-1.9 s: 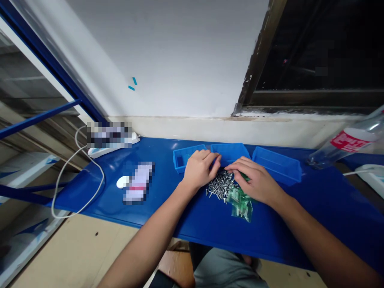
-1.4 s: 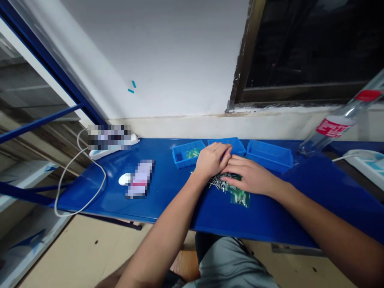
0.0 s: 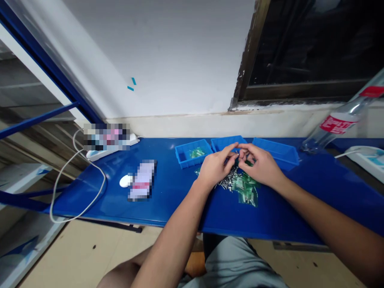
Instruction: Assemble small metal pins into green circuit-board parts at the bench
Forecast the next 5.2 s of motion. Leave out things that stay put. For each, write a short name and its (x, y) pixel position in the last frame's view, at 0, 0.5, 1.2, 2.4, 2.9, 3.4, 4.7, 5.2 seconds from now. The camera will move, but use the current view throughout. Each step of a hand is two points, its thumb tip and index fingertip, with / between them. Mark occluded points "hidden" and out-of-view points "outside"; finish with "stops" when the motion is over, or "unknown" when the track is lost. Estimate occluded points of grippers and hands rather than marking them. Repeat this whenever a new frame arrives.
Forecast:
small metal pin: (236, 154) (236, 155) (234, 156) (235, 156) (227, 148) (226, 147) (232, 155) (234, 152)
left hand: (237, 158)/(239, 144) (242, 159)/(240, 153) (236, 162)/(239, 146) (235, 158)/(235, 156) (222, 142)/(223, 145) (225, 143)/(225, 147) (233, 160)/(231, 138) (234, 153)/(229, 139)
right hand: (241, 160)/(236, 149) (240, 157)/(238, 157) (238, 157)/(239, 159) (241, 148)/(241, 151) (228, 168)/(222, 166) (226, 169)/(220, 169) (234, 156)/(234, 155) (237, 154)/(235, 157)

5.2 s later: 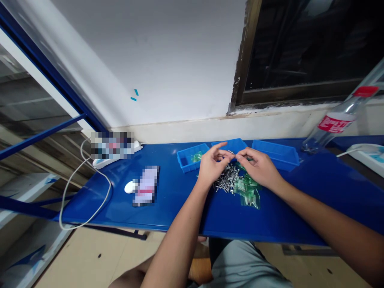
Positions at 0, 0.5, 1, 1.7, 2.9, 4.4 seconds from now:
left hand: (234, 156)/(228, 143) (237, 158)/(231, 145) (227, 149)/(226, 145) (225, 147)/(226, 146) (227, 149)/(230, 150) (235, 156)/(236, 151)
right hand: (237, 157)/(236, 160) (234, 160)/(234, 160) (239, 150)/(237, 155) (228, 175)/(225, 171) (232, 173)/(227, 175) (241, 158)/(236, 153)

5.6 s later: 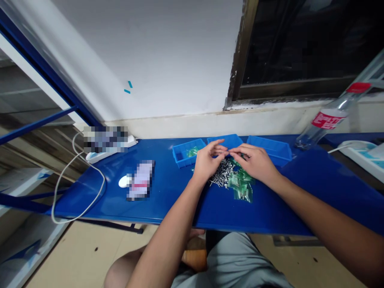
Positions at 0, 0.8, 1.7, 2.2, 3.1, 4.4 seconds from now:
left hand: (228, 153)/(225, 141) (223, 146)/(222, 140) (220, 145)/(223, 144) (222, 146)/(225, 145) (231, 154)/(230, 151) (228, 156)/(230, 152)
right hand: (232, 154)/(228, 154) (227, 150)/(229, 159) (230, 169)/(225, 170) (230, 163)/(223, 162) (232, 153)/(231, 150) (232, 153)/(229, 150)

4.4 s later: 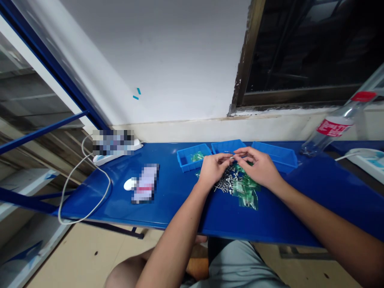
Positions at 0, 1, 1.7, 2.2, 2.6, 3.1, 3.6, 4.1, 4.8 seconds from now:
small metal pin: (233, 156) (228, 152) (227, 149) (227, 149) (227, 149) hidden hidden hidden hidden
left hand: (233, 161)/(234, 157) (221, 146)/(228, 148) (218, 157)/(219, 154) (217, 157)/(218, 155) (222, 156)/(221, 152) (232, 156)/(236, 153) (228, 157)/(231, 156) stops
right hand: (237, 158)/(234, 155) (259, 152)/(255, 151) (248, 155)/(243, 151) (247, 156)/(245, 154) (236, 160)/(233, 159) (231, 171)/(224, 173) (229, 170)/(226, 174) (225, 177)/(220, 173) (228, 169)/(226, 169)

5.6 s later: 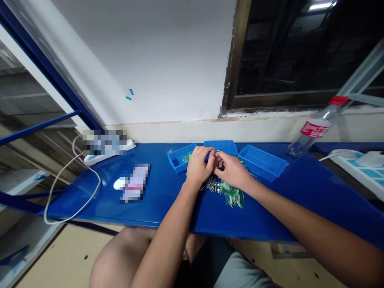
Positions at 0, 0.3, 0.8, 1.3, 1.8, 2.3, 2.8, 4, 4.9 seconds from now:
small metal pin: (215, 154) (218, 152) (218, 157) (223, 155) (220, 159) (221, 156) (222, 155) (217, 151) (218, 151)
left hand: (215, 153)/(216, 152) (213, 152)/(213, 142) (219, 156)/(220, 154) (225, 158)/(223, 149) (221, 160)/(222, 149) (222, 159)/(218, 144) (222, 157)/(218, 145) (211, 154)/(215, 149) (212, 154)/(216, 150)
right hand: (216, 166)/(212, 162) (224, 159)/(220, 158) (222, 162)/(220, 161) (226, 160)/(222, 148) (223, 163)/(220, 159) (225, 157)/(223, 159) (223, 160)/(222, 161) (219, 166)/(213, 169) (218, 168)/(215, 171)

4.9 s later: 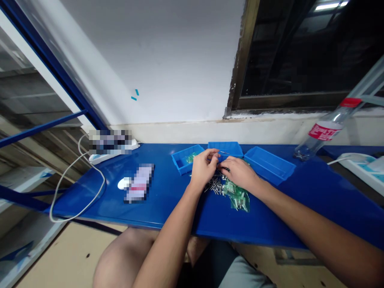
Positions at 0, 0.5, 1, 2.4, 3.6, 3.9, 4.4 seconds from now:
left hand: (217, 156)/(221, 152) (219, 154)/(220, 153) (225, 165)/(229, 160) (228, 162)/(228, 160) (225, 162)/(227, 159) (223, 162)/(226, 159) (222, 162)/(224, 152)
right hand: (222, 170)/(219, 173) (226, 162)/(221, 161) (227, 160)/(225, 158) stops

